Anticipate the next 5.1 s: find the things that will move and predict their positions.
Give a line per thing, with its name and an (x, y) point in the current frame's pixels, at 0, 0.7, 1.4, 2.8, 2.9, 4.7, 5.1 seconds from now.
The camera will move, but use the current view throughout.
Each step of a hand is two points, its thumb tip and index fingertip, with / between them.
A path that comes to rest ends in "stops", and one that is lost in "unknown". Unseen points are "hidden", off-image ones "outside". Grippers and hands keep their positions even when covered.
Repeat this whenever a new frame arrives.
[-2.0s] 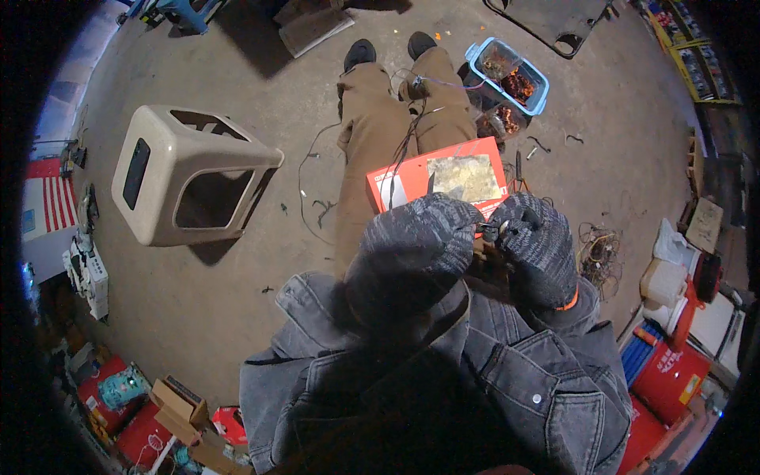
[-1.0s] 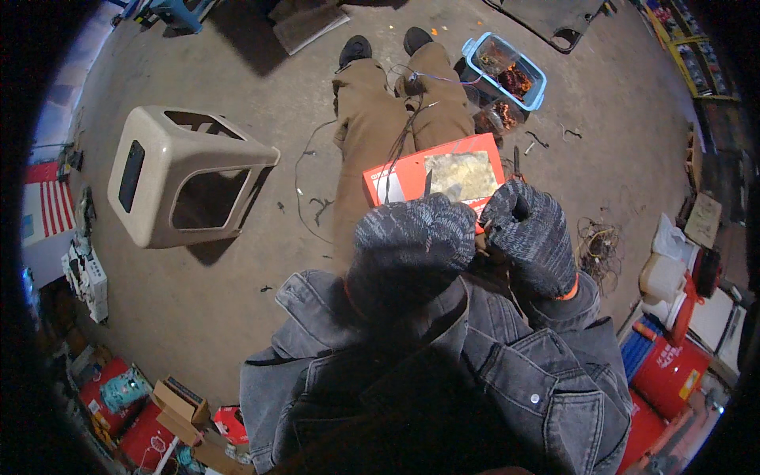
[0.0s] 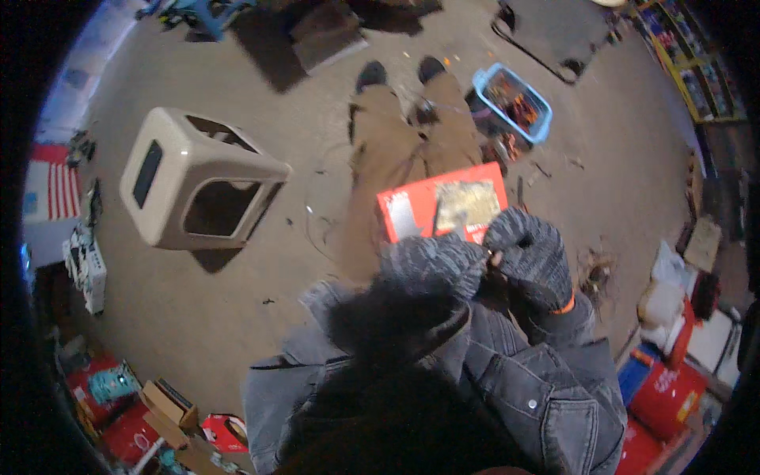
black cable with copper core: (489, 254) (480, 241) (462, 225) (458, 216) (459, 216) (484, 280) (486, 281)
left hand: (454, 259)/(435, 263) (469, 251)/(473, 232) (427, 233)/(431, 207) (419, 213)/(419, 197) (419, 222)/(416, 200) (463, 281)/(464, 273) (461, 283)/(466, 274)
right hand: (492, 261)/(491, 248) (481, 243)/(484, 236) (503, 224)/(491, 226) (486, 232)/(485, 218) (493, 231)/(491, 219) (509, 283)/(483, 275) (510, 274)/(504, 290)

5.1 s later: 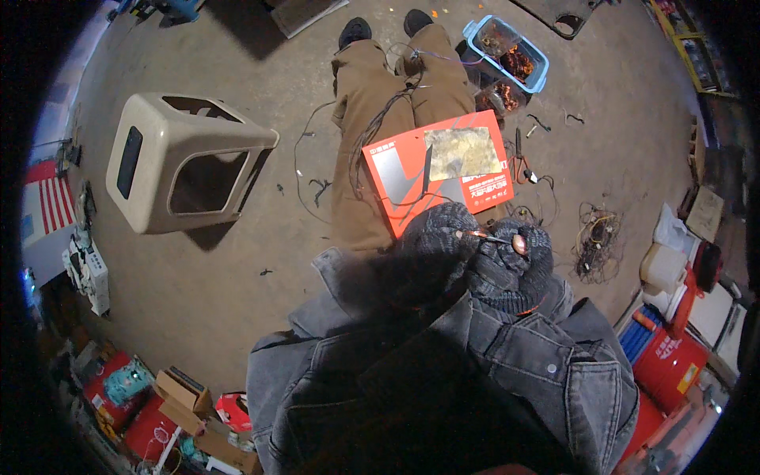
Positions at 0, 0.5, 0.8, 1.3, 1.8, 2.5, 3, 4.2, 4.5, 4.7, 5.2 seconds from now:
black cable with copper core: (484, 236) (490, 236) (481, 232) (495, 254) (508, 222) (492, 225) (495, 243) (493, 237) (495, 239) (497, 240) (501, 235)
left hand: (457, 240)/(462, 229) (456, 243)/(462, 232) (454, 240)/(462, 229) (472, 279)/(485, 251) (472, 269)/(489, 242) (461, 251)/(481, 230) (461, 268)/(473, 239) (485, 256)/(488, 226) (485, 257)/(485, 227) (481, 255)/(480, 224) (471, 252)/(463, 228)
right hand: (511, 228)/(504, 247) (548, 236)/(534, 265) (556, 220)/(536, 254) (581, 217)/(541, 241) (507, 223)/(508, 179) (493, 237)/(491, 214) (478, 262)/(486, 230) (533, 216)/(531, 245) (542, 219)/(530, 244) (549, 221)/(529, 243) (576, 198)/(547, 217)

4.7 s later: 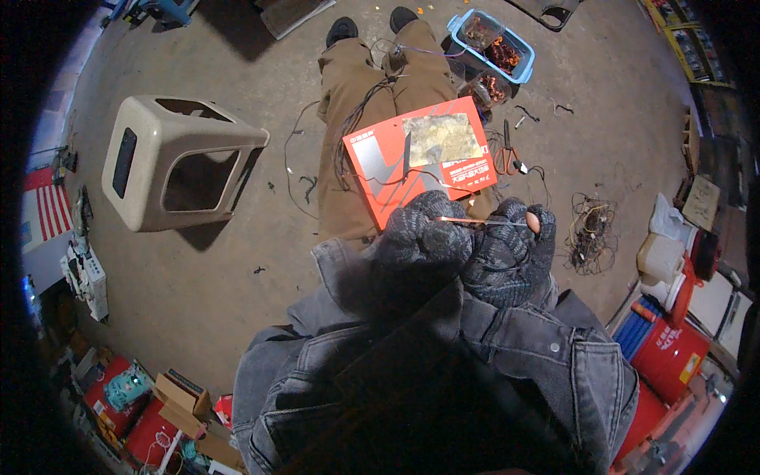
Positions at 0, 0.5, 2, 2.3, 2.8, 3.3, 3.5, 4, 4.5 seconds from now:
black cable with copper core: (477, 221) (481, 216) (477, 240) (478, 241) (393, 209) (393, 183) (404, 180) (415, 181) (410, 178)
left hand: (463, 238)/(461, 207) (452, 234)/(444, 212) (448, 250)/(447, 229) (446, 265)/(443, 235) (384, 230)/(377, 218) (375, 198)/(374, 187) (337, 159)/(353, 175) (314, 142)/(329, 173) (337, 166)/(348, 168)
right hand: (530, 199)/(510, 222) (556, 174)/(527, 195) (517, 195)/(501, 195) (536, 185)/(527, 196) (636, 179)/(626, 170) (573, 144)/(580, 128) (569, 139)/(571, 124) (581, 151)/(590, 149) (429, 183)/(419, 157)

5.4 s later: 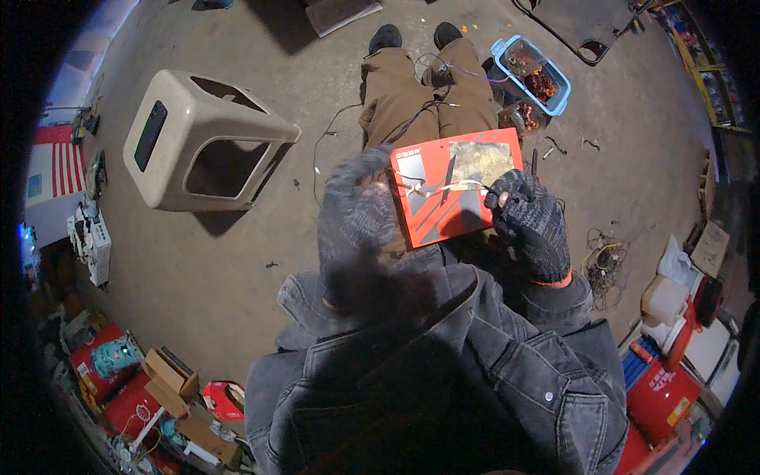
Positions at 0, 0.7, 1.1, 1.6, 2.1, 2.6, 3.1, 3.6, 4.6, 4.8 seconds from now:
black cable with copper core: (463, 184) (500, 263) (495, 210) (490, 228) (508, 222) (508, 222) (507, 215) (507, 219) (502, 226) (503, 208)
left hand: (376, 180)/(380, 160) (471, 284)/(471, 270) (468, 232)/(471, 213) (474, 242)/(488, 224) (480, 239)/(486, 228) (478, 231)/(478, 228) (460, 218)/(464, 195) (477, 242)/(480, 216) (485, 237)/(489, 224) (465, 239)/(472, 222)
right hand: (500, 198)/(492, 205) (504, 260)/(504, 242) (507, 215)/(514, 194) (497, 232)/(497, 208) (529, 206)/(519, 207) (526, 215)/(518, 211) (534, 206)/(529, 206) (518, 214)/(519, 211) (534, 203)/(512, 216) (576, 194)/(528, 215)

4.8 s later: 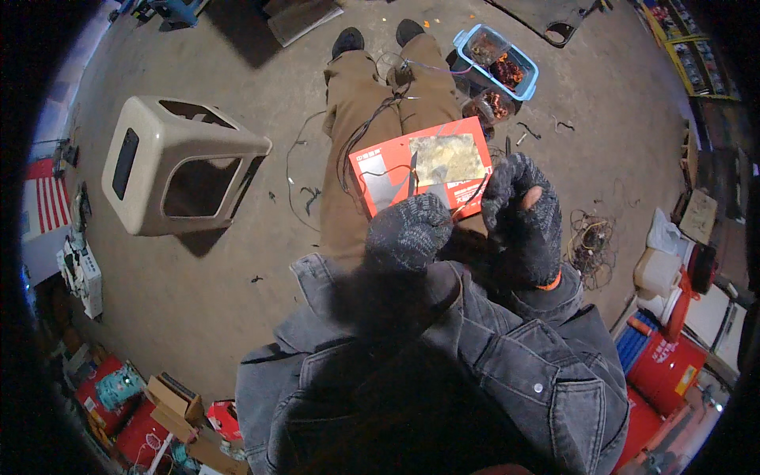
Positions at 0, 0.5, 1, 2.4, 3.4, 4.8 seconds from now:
black cable with copper core: (468, 199) (468, 233) (466, 228) (448, 267) (414, 239) (369, 249)
left hand: (436, 234)/(441, 217) (438, 251)/(443, 231) (448, 251)/(452, 229) (412, 261)/(414, 237) (413, 269)/(405, 256) (403, 269)/(390, 252)
right hand: (538, 176)/(493, 203) (459, 230)/(457, 222) (467, 227)/(466, 228) (465, 265)/(462, 260) (442, 278)/(427, 260) (570, 265)/(563, 246)

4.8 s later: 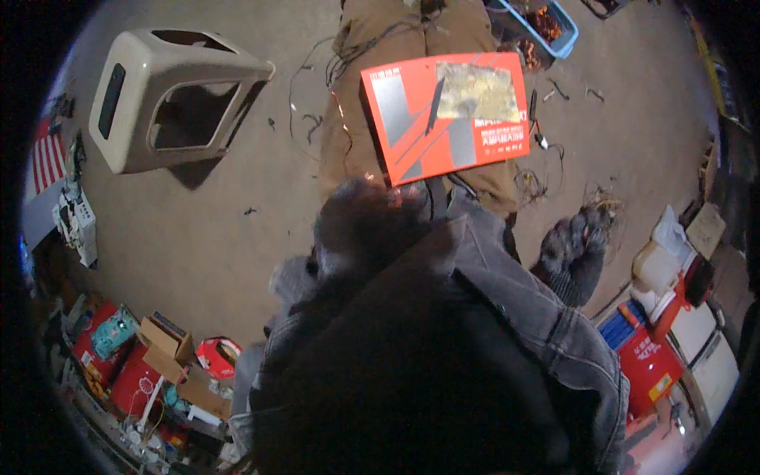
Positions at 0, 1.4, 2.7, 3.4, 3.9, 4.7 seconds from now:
black cable with copper core: (374, 184) (448, 159) (457, 145) (447, 120) (447, 152) (414, 134)
thin dark knife blade: (435, 106) (435, 106) (435, 106) (435, 106) (435, 106) (420, 98)
left hand: (411, 211)/(398, 190) (419, 169)/(398, 127) (404, 134)/(403, 129) (385, 124)/(382, 124) (411, 143)/(410, 139) (403, 142)/(404, 125)
right hand: (596, 242)/(592, 219) (498, 178)/(488, 179) (512, 178)/(492, 171) (541, 153)/(507, 137) (536, 142)/(529, 125) (437, 125)/(438, 105)

